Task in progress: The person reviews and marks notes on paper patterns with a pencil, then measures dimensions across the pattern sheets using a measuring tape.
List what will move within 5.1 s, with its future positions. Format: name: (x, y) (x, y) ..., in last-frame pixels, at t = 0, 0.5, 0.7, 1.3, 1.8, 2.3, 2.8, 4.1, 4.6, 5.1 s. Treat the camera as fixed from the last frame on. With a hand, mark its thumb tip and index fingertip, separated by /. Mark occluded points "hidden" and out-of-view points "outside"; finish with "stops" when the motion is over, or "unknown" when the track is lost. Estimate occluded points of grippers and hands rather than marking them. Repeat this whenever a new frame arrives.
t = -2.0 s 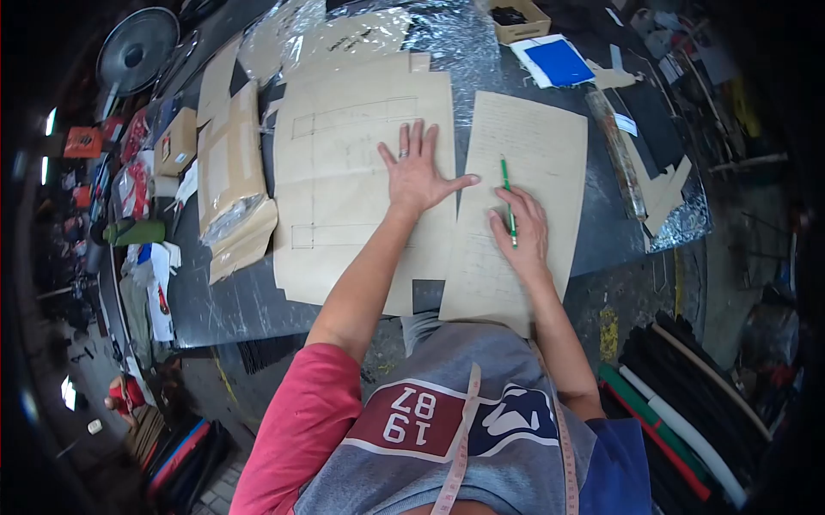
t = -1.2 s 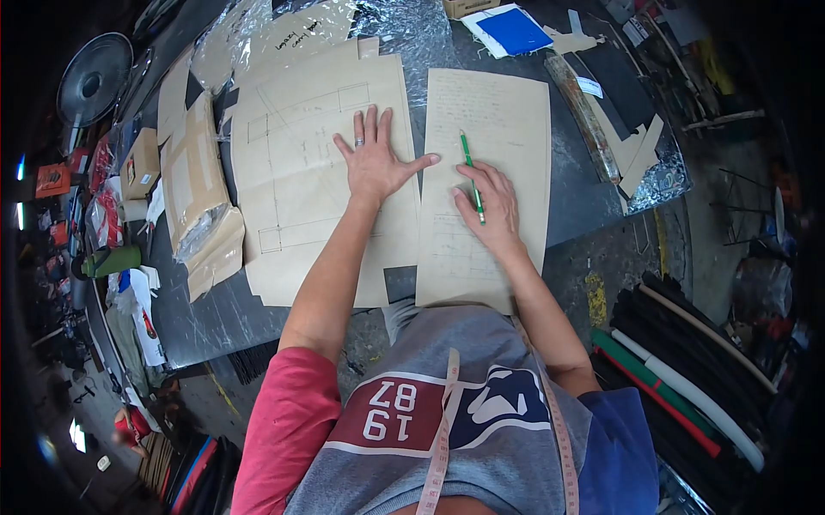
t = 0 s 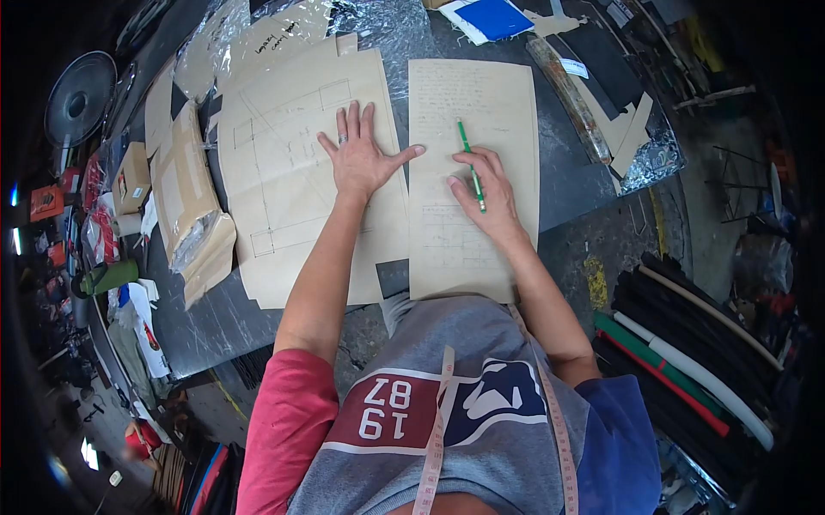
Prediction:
green pencil: (470, 165) (483, 185) (485, 188) (484, 187) (476, 187) (472, 187) (471, 183) (472, 183) (488, 180) (490, 179)
right hand: (455, 181)/(459, 159) (469, 199)/(473, 179) (469, 201)/(473, 185) (468, 198)/(473, 185) (464, 203)/(466, 183) (460, 207)/(461, 181) (459, 210)/(461, 175) (458, 211)/(461, 172) (467, 198)/(475, 170) (470, 193)/(480, 167)

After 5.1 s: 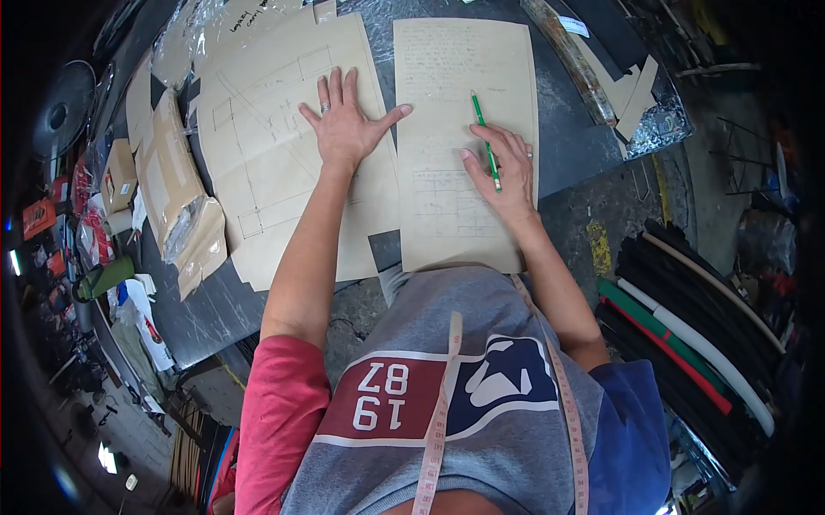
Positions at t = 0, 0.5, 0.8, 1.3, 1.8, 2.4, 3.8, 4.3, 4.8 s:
green pencil: (486, 140) (488, 139) (492, 137) (486, 131) (488, 129) (501, 138) (300, 491) (601, 488) outside
right hand: (466, 156)/(475, 128) (481, 151)/(477, 126) (488, 149)/(482, 128) (479, 149)/(480, 125) (483, 145)/(479, 123) (488, 148)/(483, 142) outside/(442, 491) outside outside

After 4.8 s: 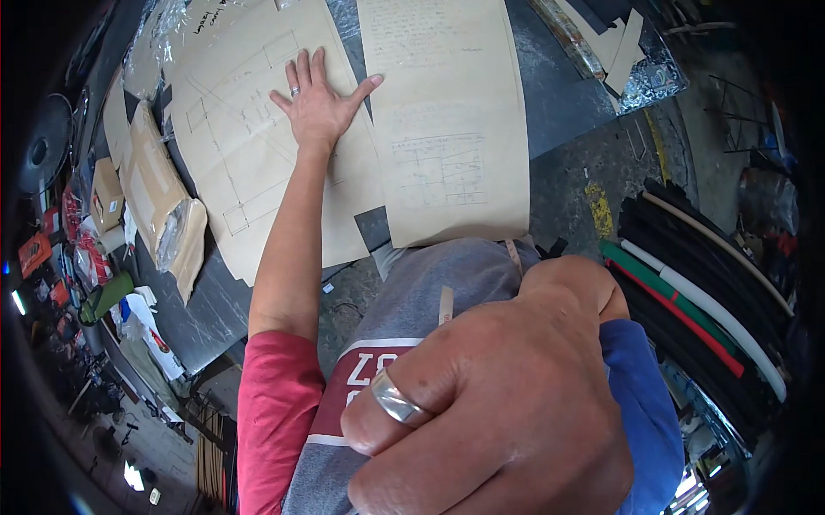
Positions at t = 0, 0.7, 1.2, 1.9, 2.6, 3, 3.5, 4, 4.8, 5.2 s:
green pencil: outside (223, 514) outside (361, 440) (456, 86) (462, 107) (443, 105) (503, 6) stops
paper sheet with handwritten notes: (446, 106) (446, 106) (446, 106) (446, 106) (439, 106) (439, 109) (419, 109) stops
right hand: outside outside/(468, 502) outside/(520, 505) (438, 489)/(427, 430) (447, 93)/(443, 64) (437, 101)/(445, 83) (421, 91)/(423, 71) outside outside outside

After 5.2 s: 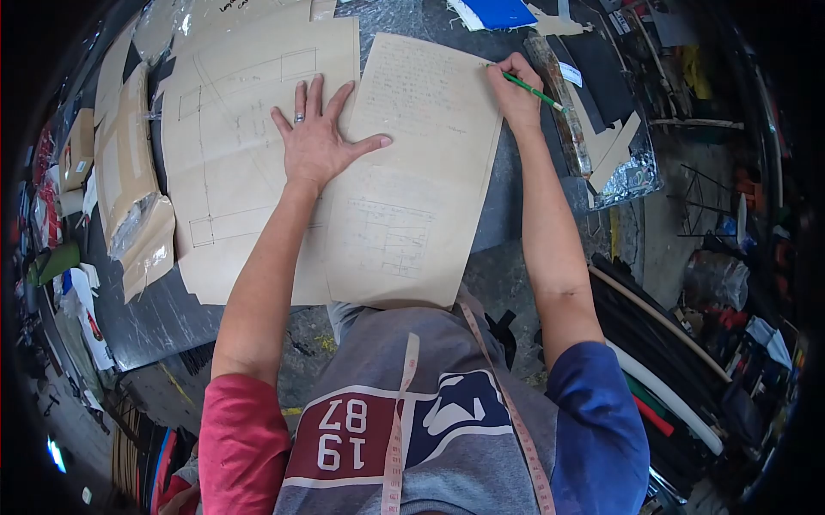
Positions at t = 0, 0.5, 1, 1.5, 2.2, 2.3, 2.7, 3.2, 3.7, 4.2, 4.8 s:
green pencil: (526, 85) (529, 86) (530, 85) (522, 87) (548, 89) (549, 88) (549, 84) (542, 83) (526, 74) (516, 70) (502, 67)
right hand: (491, 68)/(499, 74) (493, 67)/(502, 74) (493, 66)/(503, 73) (486, 67)/(494, 72) (515, 58)/(516, 65) (515, 57)/(517, 64) (520, 53)/(522, 59) (521, 60)/(518, 59) (502, 59)/(499, 58) (501, 62)/(493, 55) (492, 60)/(489, 58)

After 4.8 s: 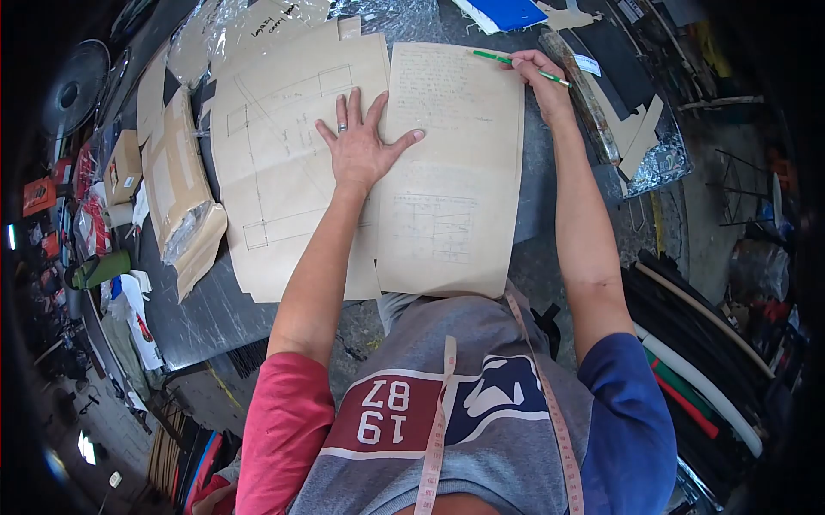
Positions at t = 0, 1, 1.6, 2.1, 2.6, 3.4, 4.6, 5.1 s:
green pencil: (521, 66) (517, 66) (521, 65) (545, 67) (531, 245) (533, 246) (504, 343) (642, 338)
large notched paper pattern: (304, 169) (304, 169) (304, 169) (304, 169) (304, 169) (319, 165) (280, 200) (269, 197)
pink measuring tape: (437, 438) (437, 438) (437, 438) (437, 438) (437, 438) (437, 438) (371, 493) (415, 457)
right hand: (510, 60)/(507, 58) (515, 65)/(510, 62) (520, 63)/(515, 63) (557, 67)/(540, 66) (525, 250)/(530, 267) (504, 253)/(511, 250) (479, 359)/(479, 357) (652, 319)/(656, 309)

